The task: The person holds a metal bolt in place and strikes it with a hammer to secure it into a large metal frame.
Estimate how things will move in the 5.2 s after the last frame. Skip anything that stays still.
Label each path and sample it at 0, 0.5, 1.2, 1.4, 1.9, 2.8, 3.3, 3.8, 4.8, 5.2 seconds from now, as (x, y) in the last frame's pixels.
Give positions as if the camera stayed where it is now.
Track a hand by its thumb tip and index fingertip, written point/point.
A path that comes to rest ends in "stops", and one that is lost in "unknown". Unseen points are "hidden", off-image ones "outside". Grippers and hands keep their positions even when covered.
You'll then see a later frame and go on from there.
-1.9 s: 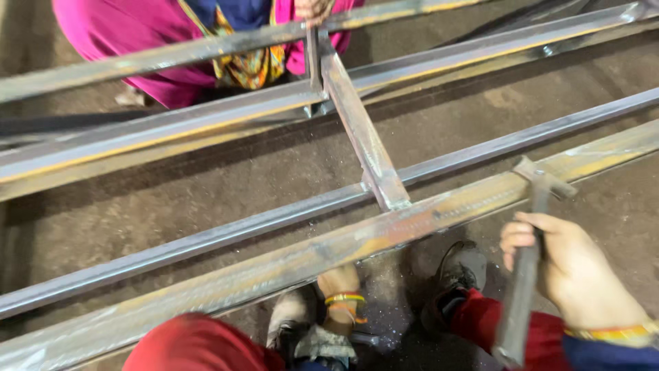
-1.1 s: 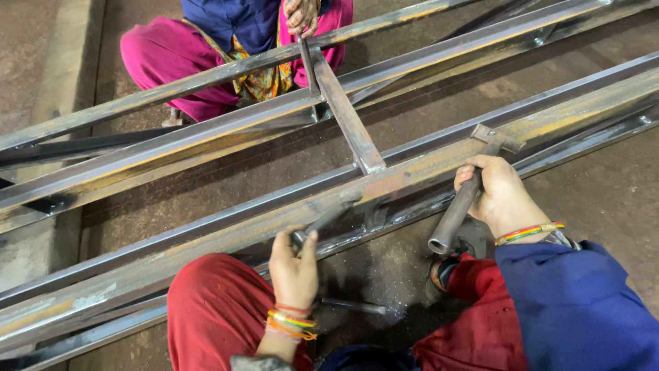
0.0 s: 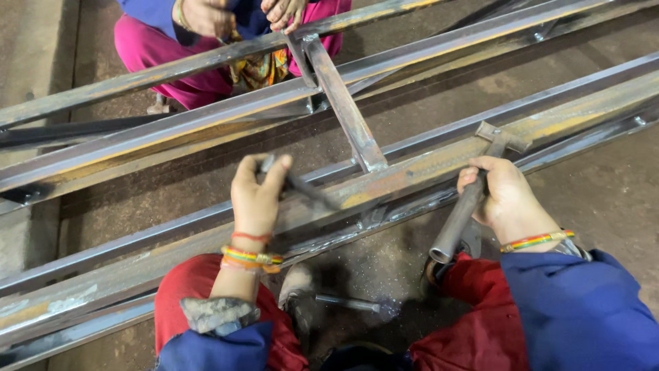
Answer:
T-shaped metal hammer: (475, 192) (472, 189) (471, 185) (469, 189) (470, 195) (369, 162) (389, 149) (399, 161) (378, 160) (375, 160)
long hex-head metal bolt: (297, 183) (317, 139) (322, 139) (329, 142) (329, 138) (331, 147) (332, 143) (343, 142) stops
left hand: (288, 162)/(277, 165) (308, 121)/(298, 138) (320, 128)/(322, 128) (334, 136)/(329, 130) (337, 136)/(330, 130) (339, 145)/(337, 133) (344, 135)/(340, 127) (349, 140)/(342, 133) (350, 136)/(344, 129) (348, 142)/(344, 128)
right hand: (473, 158)/(477, 163) (469, 159)/(472, 161) (466, 154)/(471, 159) (463, 158)/(469, 162) (461, 166)/(465, 168) (378, 183)/(390, 170) (391, 176)/(404, 165) (391, 181)/(406, 163) (387, 178)/(408, 173) (380, 177)/(405, 172)

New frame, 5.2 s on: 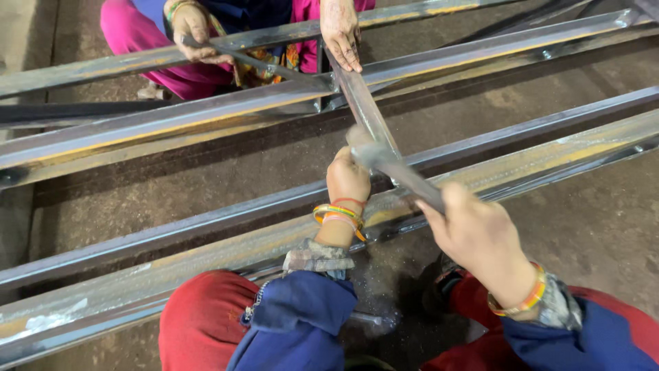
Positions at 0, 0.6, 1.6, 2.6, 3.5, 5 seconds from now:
T-shaped metal hammer: (414, 182) (428, 173) (455, 141) (407, 70) (417, 104) (492, 168)
long hex-head metal bolt: (360, 160) (357, 144) (347, 126) (355, 117) (357, 122) (373, 161)
left hand: (367, 155)/(362, 141) (363, 147)/(355, 140) (359, 117)/(347, 120) (361, 115)/(351, 118) (366, 117)/(357, 121) (369, 140)/(377, 146)
right hand: (419, 202)/(446, 198) (432, 193)/(457, 197) (452, 171)/(458, 188) (404, 103)/(435, 96) (436, 132)/(458, 128) (492, 163)/(484, 177)

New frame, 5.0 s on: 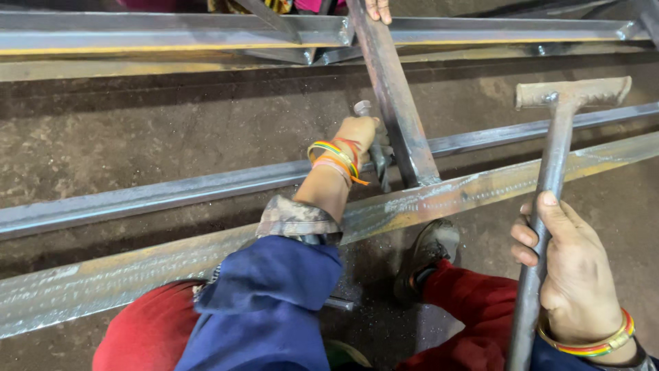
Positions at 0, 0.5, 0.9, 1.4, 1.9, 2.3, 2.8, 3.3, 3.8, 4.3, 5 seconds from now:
T-shaped metal hammer: (546, 201) (545, 207) (544, 207) (545, 205) (545, 205) (542, 172) (524, 110) (598, 85) (617, 68) (652, 123) (538, 175)
long hex-head metal bolt: (373, 144) (368, 136) (354, 103) (357, 96) (358, 95) (378, 103) (390, 102) (387, 101) (388, 97) (361, 100) (362, 98)
left hand: (375, 120)/(381, 128) (370, 111)/(369, 121) (365, 91)/(363, 90) (367, 88)/(366, 84) (369, 86)/(368, 81) (393, 97)/(388, 88) (402, 95)/(396, 81) (397, 97)/(392, 83) (401, 95)/(392, 81) (375, 88)/(369, 85) (371, 93)/(368, 88)
right hand: (550, 196)/(530, 208) (549, 202)/(529, 218) (546, 200)/(525, 217) (548, 201)/(527, 217) (546, 204)/(525, 218) (531, 206)/(521, 208) (513, 159)/(526, 151) (558, 143)/(576, 141) (542, 126)/(571, 133) (646, 128)/(615, 151) (529, 196)/(519, 211)

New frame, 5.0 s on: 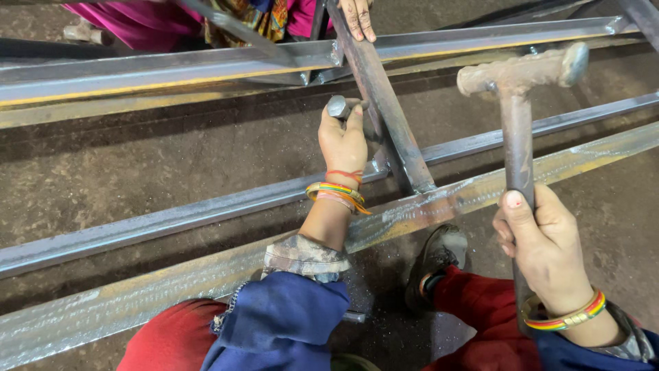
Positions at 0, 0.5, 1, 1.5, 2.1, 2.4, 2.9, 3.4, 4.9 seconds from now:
T-shaped metal hammer: (520, 175) (499, 174) (491, 173) (477, 173) (463, 103) (431, 105) (444, 77) (462, 78) (508, 168)
long hex-head metal bolt: (350, 113) (348, 123) (350, 125) (351, 122) (357, 117) (364, 118) (365, 118) (366, 118) (347, 122)
left hand: (358, 108)/(355, 103) (358, 115)/(357, 110) (359, 118)/(358, 112) (364, 120)/(364, 115) (370, 120)/(367, 117) (377, 120)/(368, 113) (376, 118)/(366, 109) (377, 118)/(370, 112) (352, 114)/(350, 109)
right hand: (513, 196)/(506, 211) (494, 200)/(489, 212) (485, 197)/(481, 207) (471, 198)/(470, 206) (472, 149)/(492, 137) (459, 137)/(490, 123) (452, 121)/(485, 112) (453, 124)/(500, 108) (510, 200)/(503, 211)

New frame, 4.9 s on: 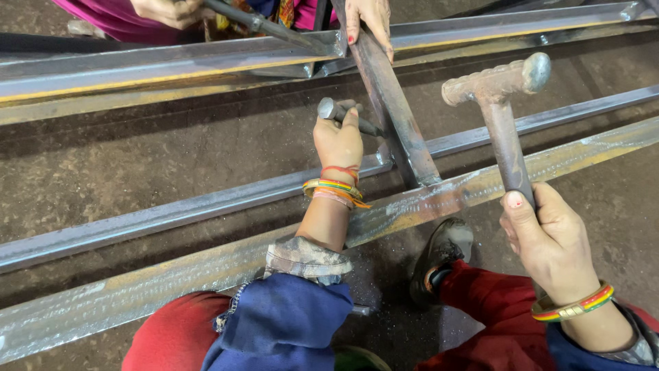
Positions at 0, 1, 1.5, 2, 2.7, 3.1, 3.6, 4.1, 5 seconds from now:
T-shaped metal hammer: (511, 165) (429, 49) (482, 36) (495, 91) (469, 81) (443, 73) (469, 116) (508, 152) (551, 186)
long hex-head metal bolt: (348, 118) (355, 112) (353, 114) (352, 110) (357, 109) (360, 113) (346, 110) (324, 103) (352, 147)
left hand: (353, 110)/(351, 105) (367, 110)/(360, 113) (365, 109)/(357, 113) (363, 106)/(359, 107) (367, 107)/(361, 109) (369, 109)/(364, 112) (356, 104)/(352, 108) (335, 101)/(329, 99) (365, 143)/(362, 136)
right hand: (513, 197)/(506, 209) (437, 93)/(466, 74) (487, 90)/(507, 94) (500, 136)/(517, 153) (468, 133)/(490, 129) (457, 109)/(486, 103) (483, 157)/(499, 151) (512, 189)/(506, 197) (553, 225)/(550, 226)

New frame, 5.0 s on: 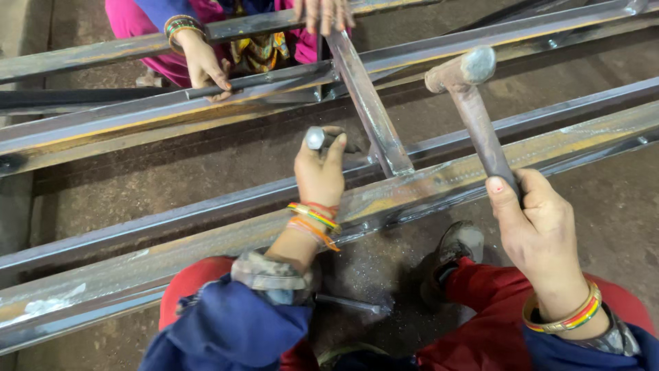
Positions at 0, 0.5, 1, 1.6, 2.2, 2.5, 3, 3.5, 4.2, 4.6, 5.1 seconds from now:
T-shaped metal hammer: (489, 149) (449, 158) (408, 165) (427, 161) (485, 164) (445, 199) (421, 210) (540, 181) (492, 195) (491, 199) (487, 209)
long hex-head metal bolt: (334, 142) (358, 145) (361, 144) (354, 141) (357, 147) (371, 154) (374, 172) (350, 145) (352, 149) (353, 153) (355, 154)
left hand: (343, 138)/(341, 134) (367, 142)/(364, 136) (369, 146)/(365, 136) (365, 140)/(362, 128) (370, 146)/(368, 137) (380, 158)/(374, 142) (372, 173)/(378, 159) (350, 144)/(343, 132) (360, 148)/(356, 139) (358, 151)/(355, 144) (365, 156)/(359, 142)
right hand: (492, 181)/(499, 185) (454, 184)/(466, 180) (416, 191)/(432, 182) (433, 187)/(442, 186) (483, 186)/(475, 196) (442, 221)/(458, 209) (433, 236)/(450, 230) (523, 207)/(512, 214) (484, 221)/(480, 226) (483, 225)/(479, 230) (478, 230)/(474, 229)

